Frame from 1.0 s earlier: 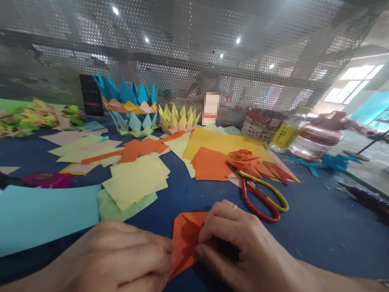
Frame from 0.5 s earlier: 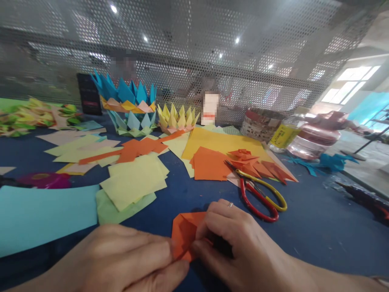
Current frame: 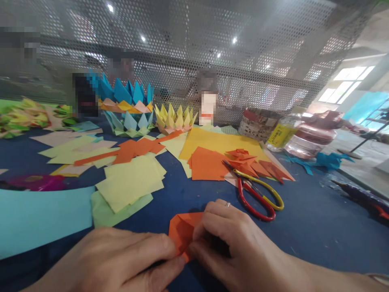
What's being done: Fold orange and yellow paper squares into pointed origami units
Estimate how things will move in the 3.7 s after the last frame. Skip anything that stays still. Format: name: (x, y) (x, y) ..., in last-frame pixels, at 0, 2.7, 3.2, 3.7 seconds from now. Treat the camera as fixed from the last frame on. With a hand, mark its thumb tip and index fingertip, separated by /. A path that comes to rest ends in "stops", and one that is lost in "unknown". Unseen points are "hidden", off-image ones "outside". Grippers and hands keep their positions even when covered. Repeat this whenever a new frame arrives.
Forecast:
orange origami paper piece: (184, 233) (190, 242) (190, 244) (192, 247)
right hand: (193, 240)/(199, 254) (225, 223)/(213, 228) (212, 229)/(210, 237) (220, 221)/(214, 244)

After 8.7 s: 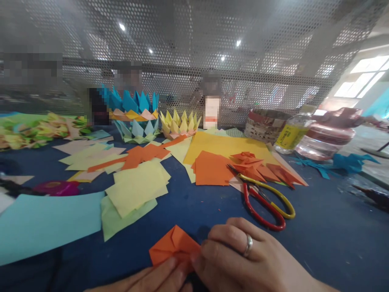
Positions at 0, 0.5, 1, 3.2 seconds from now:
orange origami paper piece: (175, 250) (175, 255) (179, 256) (192, 250)
right hand: (205, 247)/(206, 266) (210, 246)/(212, 275) (215, 243)/(221, 279) (202, 256)/(210, 268)

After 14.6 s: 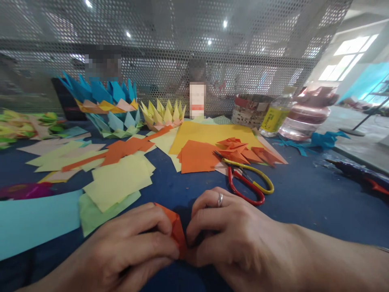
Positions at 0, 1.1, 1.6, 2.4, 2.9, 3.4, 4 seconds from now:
left hand: (173, 244)/(178, 259) (174, 236)/(170, 252) (174, 233)/(170, 249) (173, 235)/(169, 252) (176, 229)/(176, 239) (172, 230)/(174, 235) (168, 223)/(171, 212)
right hand: (206, 251)/(196, 273) (204, 254)/(187, 265) (202, 263)/(192, 267) (199, 261)/(189, 270) (205, 254)/(190, 274) (203, 250)/(189, 275) (205, 246)/(193, 276)

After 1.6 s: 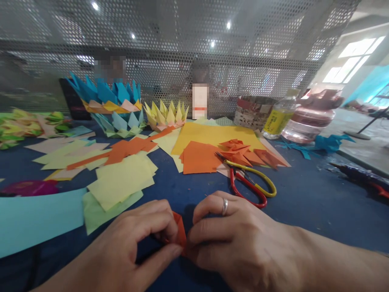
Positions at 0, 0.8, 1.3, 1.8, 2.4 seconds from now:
left hand: (176, 234)/(171, 249) (174, 236)/(169, 253) (177, 230)/(177, 240) (173, 230)/(175, 235) (169, 224)/(173, 213)
right hand: (203, 265)/(193, 269) (200, 263)/(190, 271) (207, 256)/(191, 276) (204, 252)/(190, 277) (206, 248)/(193, 278)

